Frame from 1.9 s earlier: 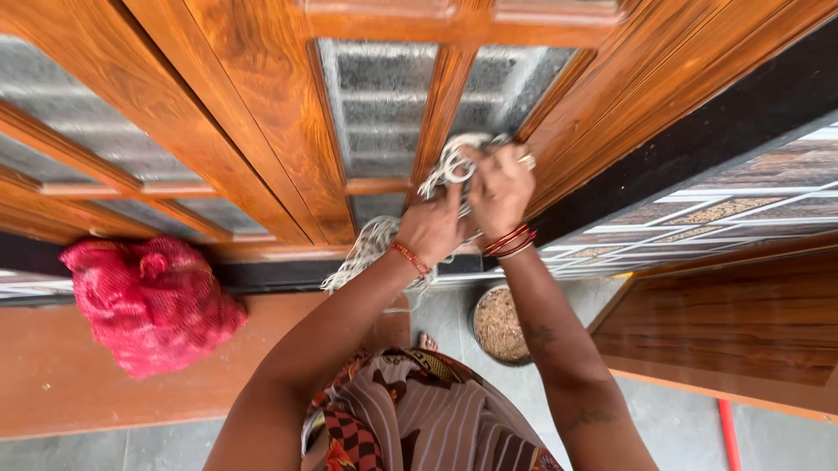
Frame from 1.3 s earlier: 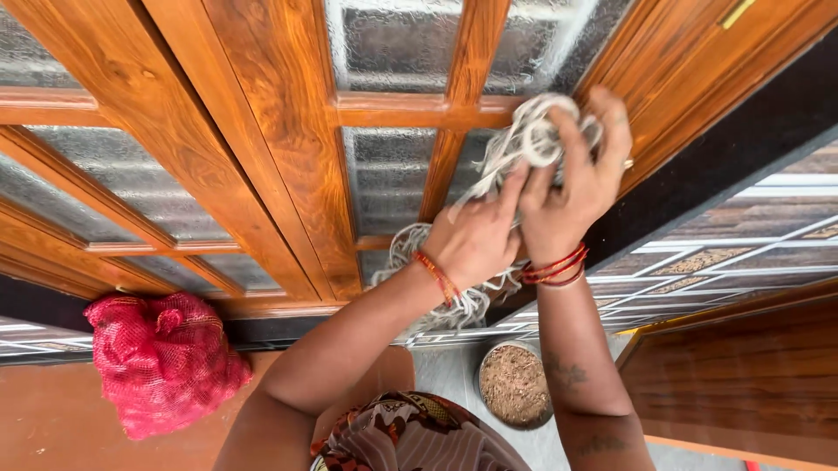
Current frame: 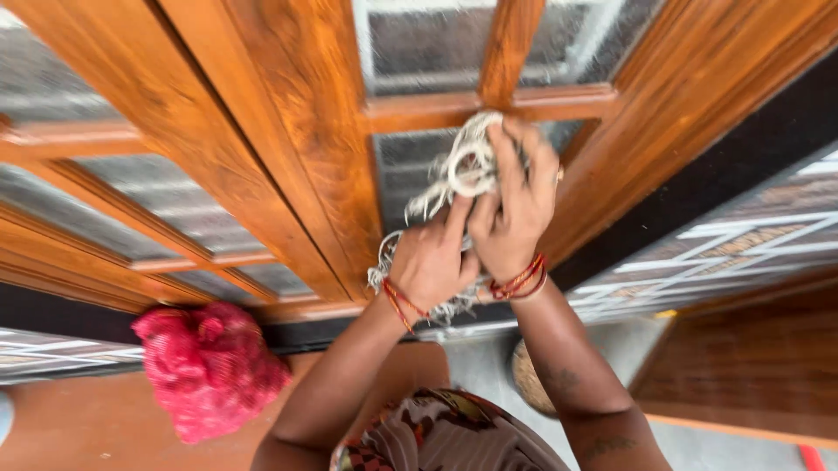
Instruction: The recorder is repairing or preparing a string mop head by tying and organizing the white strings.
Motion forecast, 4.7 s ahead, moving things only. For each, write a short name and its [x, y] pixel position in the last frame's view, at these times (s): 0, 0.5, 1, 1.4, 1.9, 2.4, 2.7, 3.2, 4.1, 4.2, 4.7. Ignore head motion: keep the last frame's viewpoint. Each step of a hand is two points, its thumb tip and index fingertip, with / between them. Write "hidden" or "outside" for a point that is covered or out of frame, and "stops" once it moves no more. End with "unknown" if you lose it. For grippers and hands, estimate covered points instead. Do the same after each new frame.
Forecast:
white string mop head: [456, 203] [390, 224] [415, 221] [376, 224] [399, 286] [399, 306] [392, 283] [370, 277] [407, 289] [409, 289] [368, 281]
left hand: [470, 246]/[467, 178] [401, 256]/[364, 184] [434, 252]/[410, 170] [407, 252]/[358, 184] [413, 299]/[392, 260] [403, 307]/[402, 279] [377, 275]/[364, 252] [376, 268]/[358, 243] [418, 293]/[406, 261] [412, 296]/[409, 267] [379, 279]/[369, 233]
right hand: [500, 180]/[499, 128] [386, 180]/[384, 119] [426, 168]/[429, 109] [378, 180]/[371, 118] [402, 257]/[399, 229] [419, 275]/[410, 261] [413, 275]/[420, 247] [392, 272]/[386, 248] [430, 275]/[409, 251] [428, 270]/[410, 246] [394, 258]/[383, 239]

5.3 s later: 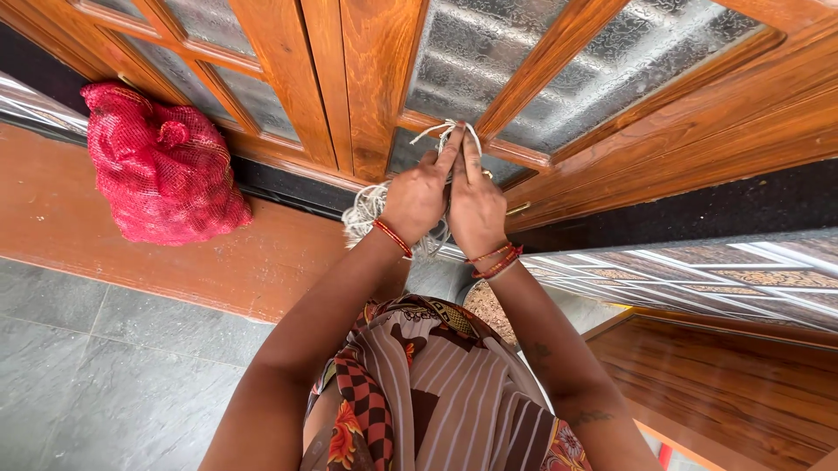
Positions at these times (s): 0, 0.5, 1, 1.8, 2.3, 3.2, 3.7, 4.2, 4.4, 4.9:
white string mop head: [416, 194] [493, 198] [470, 229] [465, 234] [502, 255] [465, 229] [480, 238] [478, 232] [529, 210] [506, 233]
left hand: [442, 177]/[455, 124] [502, 204]/[529, 156] [462, 233]/[469, 216] [477, 234]/[486, 225] [515, 301]/[521, 272] [485, 267]/[486, 235] [510, 277]/[514, 234] [496, 269]/[493, 243] [518, 263]/[513, 226] [502, 276]/[497, 246]
right hand: [462, 181]/[463, 150] [546, 212]/[561, 192] [557, 210]/[528, 191] [497, 194]/[517, 154] [556, 208]/[578, 174] [483, 181]/[519, 148] [521, 196]/[565, 169] [508, 200]/[528, 158] [553, 194]/[630, 164] [521, 204]/[569, 177]

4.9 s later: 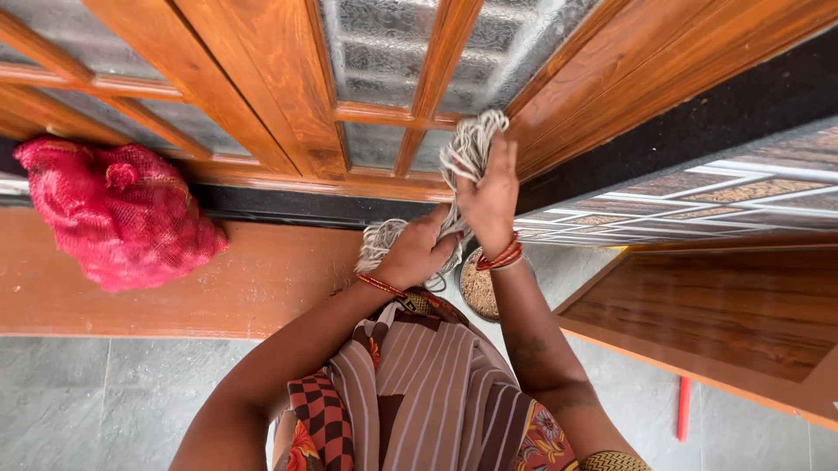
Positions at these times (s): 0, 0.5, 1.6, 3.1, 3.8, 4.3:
white string mop head: [452, 196] [566, 127] [681, 99] [530, 148] [480, 163] [518, 146]
left hand: [457, 240]/[448, 212] [559, 183]/[573, 109] [704, 118]/[736, 61] [541, 147]/[563, 105] [491, 173]/[513, 139] [515, 135]/[535, 96]
right hand: [460, 165]/[498, 126] [669, 79]/[756, 65] outside [578, 145]/[581, 146] [522, 155]/[535, 143] [562, 112]/[583, 100]

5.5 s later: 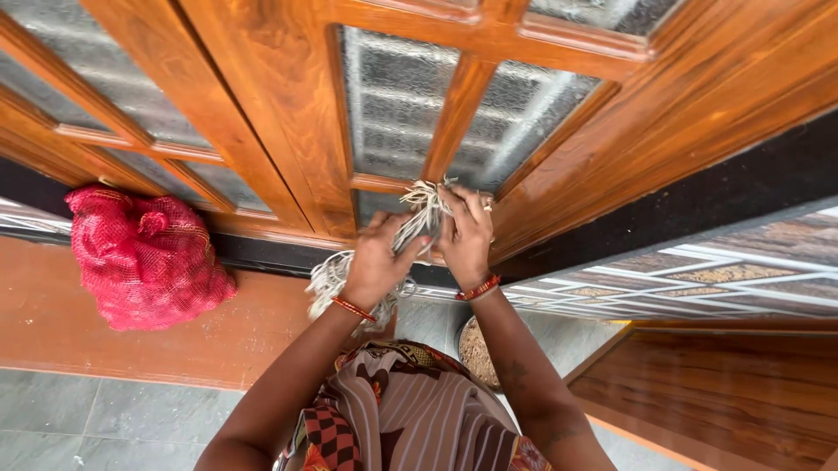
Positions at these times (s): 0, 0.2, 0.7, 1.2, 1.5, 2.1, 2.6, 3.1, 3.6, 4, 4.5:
white string mop head: [399, 235] [381, 232] [330, 233] [305, 240] [320, 220] [272, 246] [282, 231] [294, 205] [339, 198] [376, 175] [352, 187]
left hand: [426, 240]/[413, 212] [382, 218]/[377, 206] [334, 210]/[323, 200] [306, 215]/[288, 157] [327, 301]/[248, 207] [259, 263]/[252, 189] [272, 229]/[239, 186] [267, 249]/[218, 164] [342, 243]/[347, 212] [406, 222]/[410, 185] [369, 229]/[357, 205]
right hand: [447, 213]/[442, 187] [420, 203]/[417, 184] [361, 194]/[352, 180] [309, 245]/[320, 206] [334, 200]/[350, 179] [329, 250]/[368, 190] [265, 316]/[333, 215] [293, 260]/[348, 207] [339, 226]/[362, 196] [409, 214]/[416, 178] [362, 202]/[395, 181]

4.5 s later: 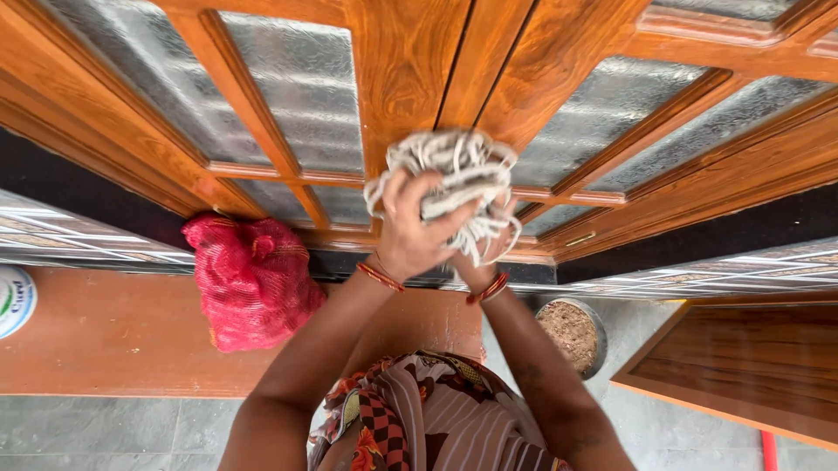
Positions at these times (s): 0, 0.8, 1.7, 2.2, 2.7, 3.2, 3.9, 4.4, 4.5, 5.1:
white string mop head: [448, 190] [425, 134] [436, 166] [477, 123] [458, 198] [464, 125] [521, 144] [484, 199] [480, 202] [395, 297]
left hand: [478, 226]/[477, 204] [458, 192]/[448, 145] [467, 204]/[472, 164] [526, 152]/[538, 103] [494, 223]/[505, 173] [500, 157]/[520, 97] [548, 174]/[585, 128] [506, 211]/[526, 192] [500, 215]/[523, 195] [402, 290]/[393, 256]
right hand: [447, 204]/[476, 182] [431, 165]/[461, 125] [450, 186]/[473, 151] [478, 151]/[505, 115] [469, 235]/[485, 203] [475, 180]/[518, 128] [511, 191]/[543, 157] [480, 237]/[496, 213] [472, 241]/[494, 216] [408, 317]/[419, 281]

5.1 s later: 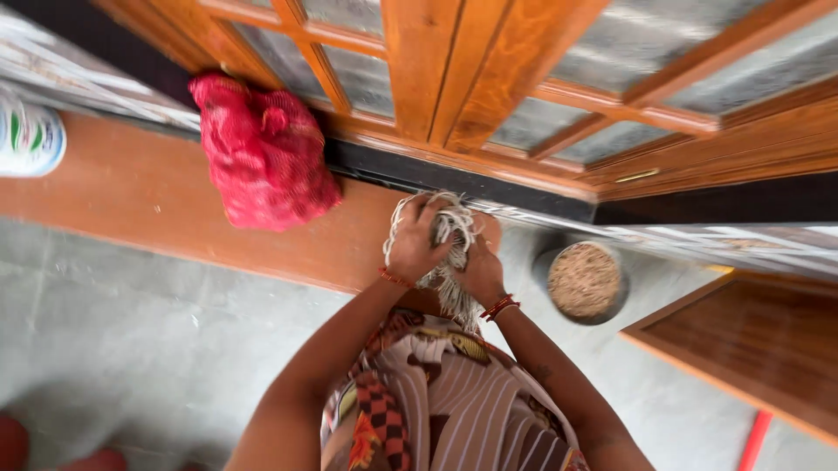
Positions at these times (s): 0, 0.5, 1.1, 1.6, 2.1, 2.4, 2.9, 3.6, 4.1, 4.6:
white string mop head: [439, 246] [407, 216] [431, 216] [520, 223] [579, 218] [558, 247] [513, 182] [378, 199] [441, 227] [487, 235]
left hand: [449, 244]/[446, 202] [396, 210]/[366, 172] [435, 199]/[405, 172] [543, 217]/[532, 183] [593, 231]/[599, 196] [575, 256]/[587, 220] [512, 187]/[515, 143] [384, 219]/[356, 185] [446, 243]/[430, 217] [487, 264]/[484, 233]
right hand: [448, 266]/[466, 229] [389, 222]/[407, 186] [430, 215]/[428, 193] [520, 235]/[536, 218] [556, 236]/[583, 230] [534, 263]/[550, 250] [496, 195]/[496, 186] [352, 235]/[371, 212] [427, 254]/[436, 248] [451, 279]/[478, 260]

